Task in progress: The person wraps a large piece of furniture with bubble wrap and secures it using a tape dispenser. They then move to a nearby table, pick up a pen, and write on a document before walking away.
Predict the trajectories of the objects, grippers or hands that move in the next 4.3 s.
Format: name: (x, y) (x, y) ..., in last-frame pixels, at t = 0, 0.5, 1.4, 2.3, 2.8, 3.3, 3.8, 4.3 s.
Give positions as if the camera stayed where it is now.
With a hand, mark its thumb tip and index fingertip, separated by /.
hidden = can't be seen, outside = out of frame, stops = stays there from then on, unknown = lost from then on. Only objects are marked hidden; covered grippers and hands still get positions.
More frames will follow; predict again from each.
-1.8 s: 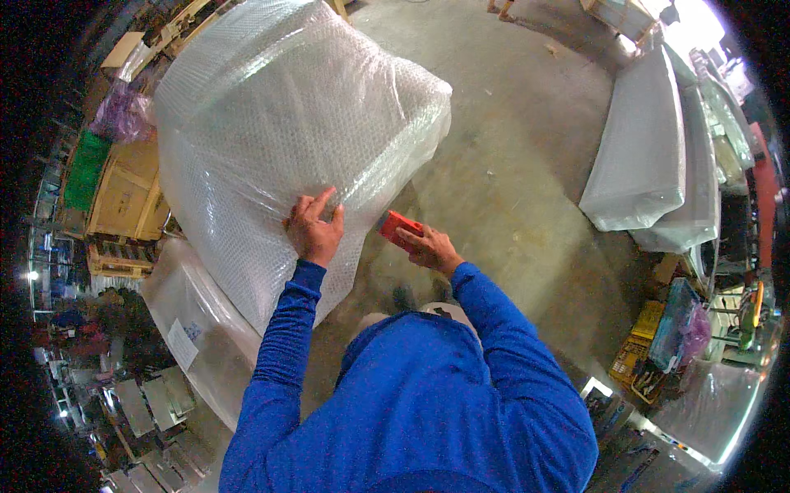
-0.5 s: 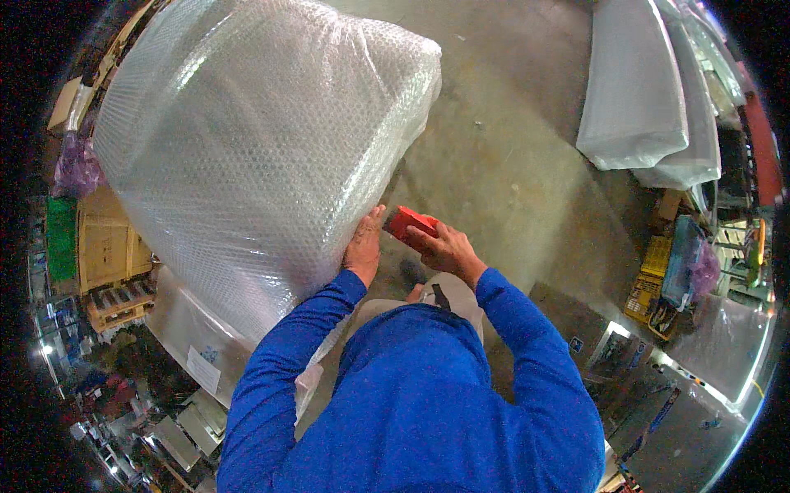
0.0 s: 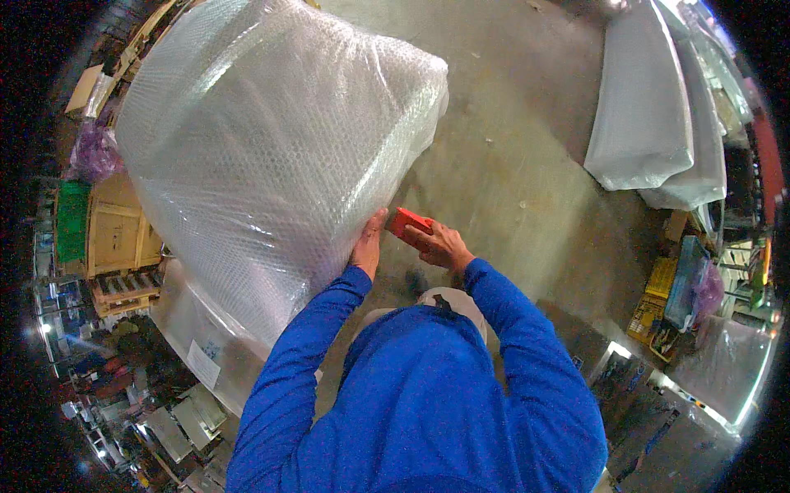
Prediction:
red tape dispenser with clear tape: (411, 227) (448, 265) (418, 362) (376, 265) (391, 255) (442, 303) (411, 351) (374, 363)
left hand: (373, 238)/(382, 214) (381, 225)/(391, 206) (386, 343)/(394, 346) (349, 292)/(348, 266) (353, 271)/(359, 250) (357, 264)/(362, 243) (380, 334)/(387, 339) (353, 330)/(356, 333)
right hand: (424, 249)/(407, 226) (444, 271)/(441, 253) (437, 378)/(420, 359) (395, 282)/(375, 270) (408, 275)/(387, 256) (426, 301)/(418, 293) (414, 376)/(419, 345) (380, 386)/(379, 359)

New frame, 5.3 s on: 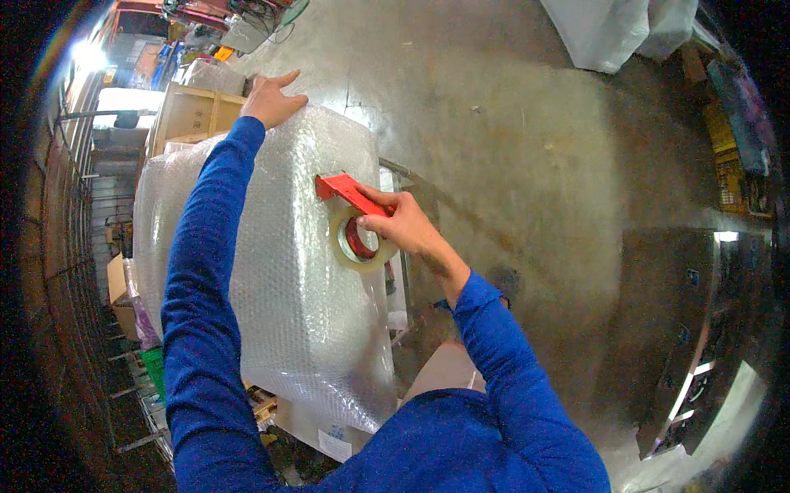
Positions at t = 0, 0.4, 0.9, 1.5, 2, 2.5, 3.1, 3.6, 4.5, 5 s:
red tape dispenser with clear tape: (358, 214) (366, 237) (406, 348) (417, 367) (443, 358) (417, 312) (406, 235) (359, 193) (415, 347) (443, 344)
left hand: (300, 96)/(303, 76) (318, 116)/(320, 109) (369, 331)/(366, 300) (384, 379)/(381, 353) (403, 331)/(408, 344) (391, 269)/(401, 280) (366, 169)/(359, 179) (322, 100)/(314, 101) (381, 349)/(385, 322) (394, 366)/(394, 342)
right hand: (362, 223)/(358, 189) (382, 252)/(369, 218) (415, 361)/(399, 332) (410, 375)/(403, 355) (449, 384)/(454, 352) (433, 347)/(427, 308) (413, 278)/(414, 228) (367, 203)/(364, 171) (429, 363)/(411, 337) (415, 356)/(417, 352)

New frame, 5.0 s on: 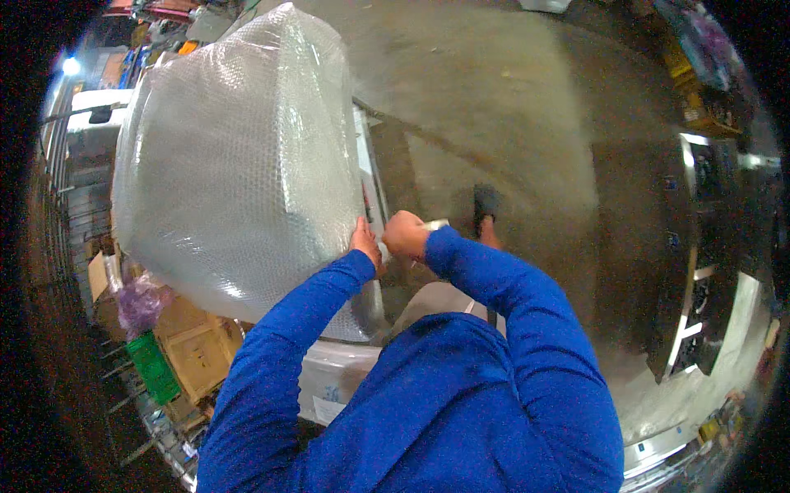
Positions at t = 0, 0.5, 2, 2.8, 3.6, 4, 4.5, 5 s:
red tape dispenser with clear tape: (426, 230) (425, 239) (358, 111) (396, 327) (403, 338) (410, 283) (385, 222) (387, 218)
left hand: (377, 268)/(375, 244) (398, 202)/(410, 220) (336, 50)/(332, 41) (364, 304)/(359, 284) (352, 331)/(354, 327) (339, 343)/(337, 341) (233, 181)/(227, 164) (247, 183)/(246, 160)
right hand: (398, 247)/(400, 244) (432, 277)/(435, 232) (366, 102)/(356, 99) (408, 330)/(386, 310) (399, 339)/(391, 323) (416, 290)/(430, 272) (387, 227)/(405, 203) (393, 226)/(412, 206)

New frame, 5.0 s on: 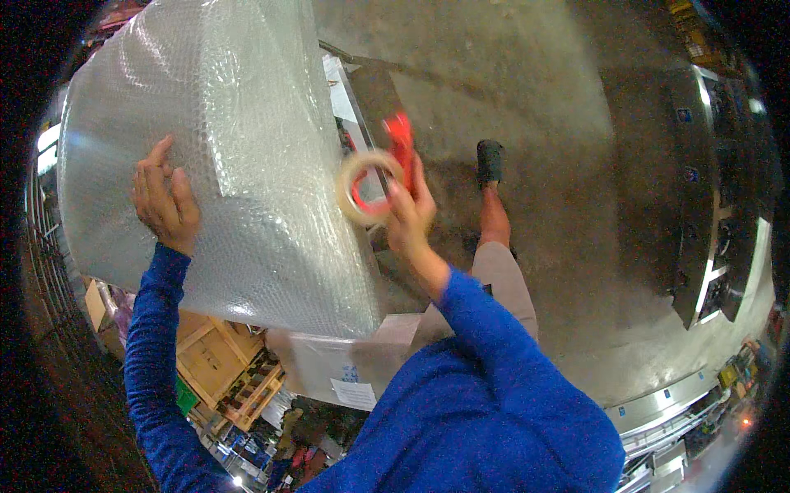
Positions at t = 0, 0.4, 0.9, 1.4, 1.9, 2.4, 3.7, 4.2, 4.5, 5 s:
red tape dispenser with clear tape: (384, 173) (385, 201) (349, 82) (335, 17) (305, 2) outside (366, 116) (366, 123) (398, 266) (402, 298)
left hand: (175, 166)/(169, 136) (192, 146)/(175, 148) (206, 208)/(188, 197) (224, 230)/(198, 217) (231, 224)/(208, 212) (224, 197)/(202, 196) (171, 148)/(161, 157) (163, 147)/(156, 154) (160, 150)/(158, 153) (152, 160)/(150, 165)
right hand: (393, 183)/(414, 153) (388, 222)/(410, 180) (351, 88)/(382, 63) (335, 24)/(364, 7) (298, 15)/outside outside (371, 124)/(395, 102) (373, 134)/(392, 115) (402, 280)/(418, 238) (407, 319)/(419, 276)

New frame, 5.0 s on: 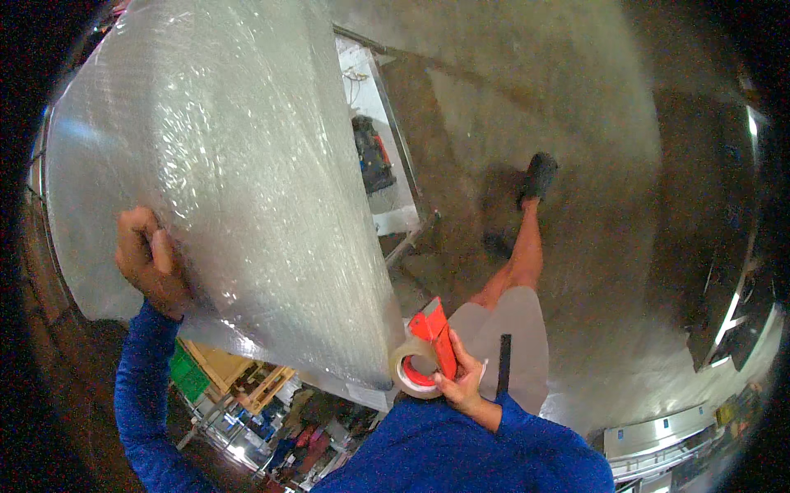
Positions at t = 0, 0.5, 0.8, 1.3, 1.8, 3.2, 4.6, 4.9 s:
red tape dispenser with clear tape: (428, 350) (354, 10) outside (563, 54) hidden (176, 20) (116, 144) (116, 144)
left hand: (152, 225)/(152, 230) (201, 265)/(183, 262) (225, 293)/(206, 286) (299, 277)/(274, 277) unknown
right hand: (431, 375)/(448, 327) (353, 33)/(399, 8) outside (576, 95)/(583, 58) unknown

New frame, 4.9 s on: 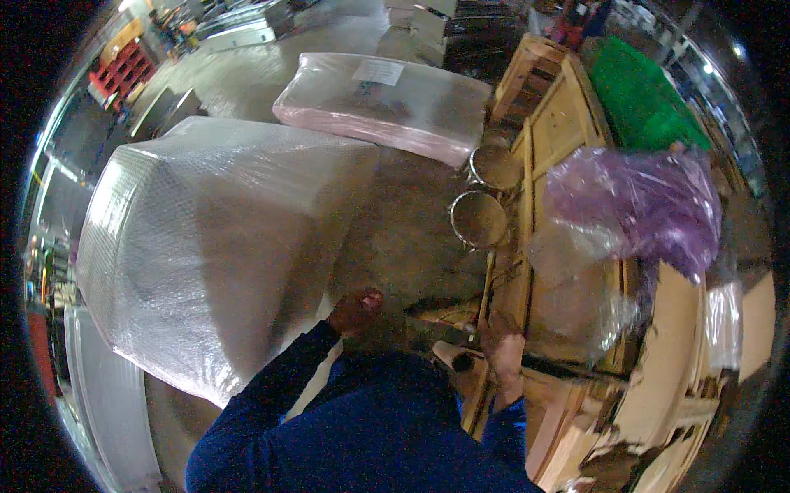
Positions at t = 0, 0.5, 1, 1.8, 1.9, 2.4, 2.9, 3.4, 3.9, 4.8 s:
large bubble-wrapped furniture piece: (216, 246) (216, 246) (216, 246) (216, 246) (216, 246) (216, 246) (199, 249) (205, 243) (191, 152) (139, 237)
left hand: (378, 307)/(380, 299) (375, 228)/(374, 224) (348, 255)/(351, 254) (410, 249)/(392, 247) (428, 247)/(409, 248) (423, 213)/(419, 226) (430, 222)/(433, 230) (433, 216)/(440, 214) (474, 110)/(502, 110) unknown
right hand: (483, 329)/(491, 314) (427, 220)/(422, 205) (378, 125)/(367, 121) (274, 96)/(263, 100) (258, 97)/(246, 99) (194, 126)/(197, 121) (185, 132)/(191, 147) (183, 141)/(191, 147) (145, 100)/(141, 102) unknown

